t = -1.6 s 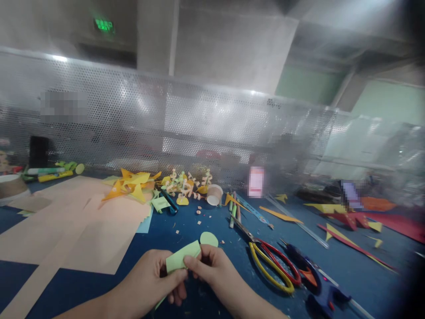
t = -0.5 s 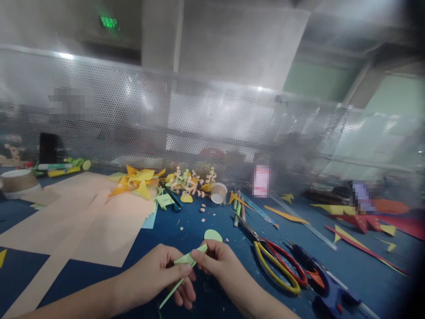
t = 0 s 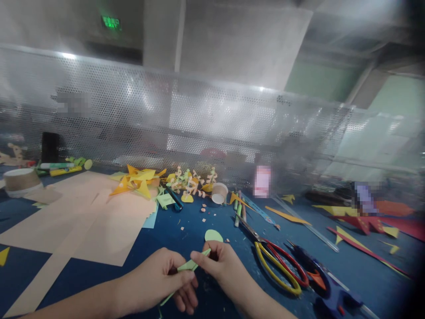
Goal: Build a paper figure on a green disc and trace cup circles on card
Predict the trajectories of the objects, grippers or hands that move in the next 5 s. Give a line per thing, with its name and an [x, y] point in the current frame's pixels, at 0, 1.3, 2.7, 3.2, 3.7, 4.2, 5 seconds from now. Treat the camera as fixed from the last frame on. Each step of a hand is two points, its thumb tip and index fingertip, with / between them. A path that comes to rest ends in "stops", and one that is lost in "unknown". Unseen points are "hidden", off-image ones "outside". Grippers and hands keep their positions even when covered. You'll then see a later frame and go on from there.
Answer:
left hand: [203, 272]/[195, 290] [193, 262]/[181, 292] [197, 266]/[198, 279] stops
right hand: [189, 254]/[207, 264] [195, 242]/[207, 261] [211, 194]/[211, 194] [214, 214]/[213, 210] [203, 221]/[205, 219] [201, 222]/[202, 220] [230, 197]/[231, 192]

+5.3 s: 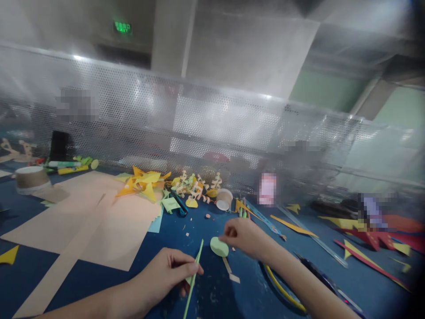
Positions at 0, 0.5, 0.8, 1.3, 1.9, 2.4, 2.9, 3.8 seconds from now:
light green rolled paper strip: [195, 275] [194, 273] [189, 259] [195, 260] [209, 274] [215, 268] [209, 256] [203, 279]
green paper disc: [219, 246] [218, 246] [209, 241] stops
left hand: [204, 265]/[204, 278] [202, 258]/[202, 269] [196, 246]/[198, 248] [197, 249]/[201, 269] [201, 265]/[199, 268] [205, 276]/[204, 279] [206, 266]/[202, 271] [203, 286]/[207, 282]
right hand: [223, 239]/[229, 242] [222, 257]/[216, 248] [206, 248]/[200, 247] [193, 258]/[188, 262] [213, 283]/[215, 286] [228, 234]/[219, 277] [204, 258]/[210, 271] [206, 281]/[210, 289]

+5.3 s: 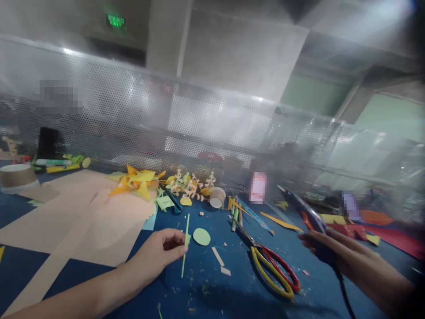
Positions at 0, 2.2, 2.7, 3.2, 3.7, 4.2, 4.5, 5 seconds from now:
light green rolled paper strip: [186, 243] [171, 225] [171, 226] [171, 227] [173, 226] [172, 225] [172, 225] [179, 230]
blue hot glue gun: [313, 226] [202, 246] [201, 241] [204, 242] [305, 240] [311, 246] [307, 248] [300, 252]
left hand: [191, 249]/[187, 249] [175, 227]/[176, 230] [176, 228]/[178, 229] [175, 229]/[177, 227] [174, 227]/[174, 225] [174, 228]/[174, 226] [174, 228]/[175, 226] [182, 234]/[186, 231]
right hand: [314, 245]/[313, 244] [195, 260]/[195, 247] [196, 256]/[194, 253] [198, 252]/[197, 251] [294, 232]/[290, 247] [302, 238]/[314, 255] unknown

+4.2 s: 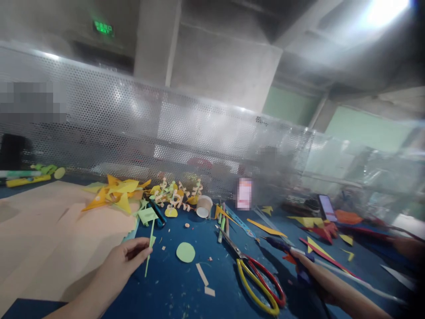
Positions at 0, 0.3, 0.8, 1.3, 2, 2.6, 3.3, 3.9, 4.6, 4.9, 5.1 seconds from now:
light green rolled paper strip: [151, 245] [151, 245] [157, 250] [158, 250] [159, 256] [164, 253] [163, 256] [163, 254] [164, 253] [162, 256] [161, 256]
blue hot glue gun: [294, 255] [289, 259] [278, 267] stops
left hand: [152, 248]/[153, 244] [152, 248]/[154, 245] [160, 255]/[166, 251] [162, 252]/[164, 255] [161, 260]/[162, 263] [163, 264]/[162, 273] [163, 266]/[161, 275] [163, 259]/[163, 276] [164, 268]/[162, 275] [164, 258]/[166, 270] [164, 261]/[166, 270]

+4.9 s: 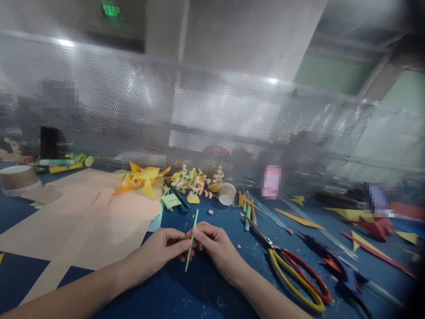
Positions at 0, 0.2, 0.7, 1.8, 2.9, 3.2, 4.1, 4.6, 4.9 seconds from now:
light green rolled paper strip: [192, 240] [192, 240] [191, 241] [184, 236] [184, 236] [186, 242] [186, 248] stops
scissors with red and yellow handles: [283, 260] [283, 260] [283, 260] [301, 228] [242, 253] [238, 259] [236, 259] stops
left hand: [195, 242]/[197, 254] [195, 245]/[197, 254] [195, 249]/[193, 250] [190, 229]/[188, 232] [190, 230]/[189, 233] [192, 235]/[193, 235] [193, 241]/[194, 243] [194, 245]/[197, 249] [194, 245]/[198, 249]
right hand: [193, 230]/[186, 238] [193, 228]/[186, 241] [203, 218]/[199, 229] [278, 226]/[276, 224] [227, 255]/[231, 259] [223, 265]/[230, 266] [220, 267]/[230, 269] stops

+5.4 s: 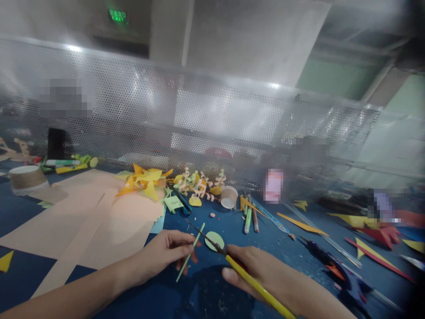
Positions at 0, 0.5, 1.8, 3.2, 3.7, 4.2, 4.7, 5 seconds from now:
light green rolled paper strip: [191, 252] [191, 252] [191, 247] [217, 225] [215, 225] [215, 225] [214, 222] [213, 222]
blue hot glue gun: [338, 271] [338, 271] [338, 271] [338, 271] [331, 234] [328, 217] [264, 219] [250, 235]
scissors with red and yellow handles: [236, 265] [237, 266] [298, 237] [278, 240] stops
left hand: [197, 248]/[201, 251] [197, 248]/[201, 252] [199, 235]/[197, 238] [220, 220]/[221, 223] [220, 221]/[220, 224] [220, 221]/[221, 224] [217, 216]/[217, 220] [214, 214]/[214, 218]
right hand: [221, 274]/[230, 276] [220, 275]/[231, 278] [284, 232]/[292, 250] unknown

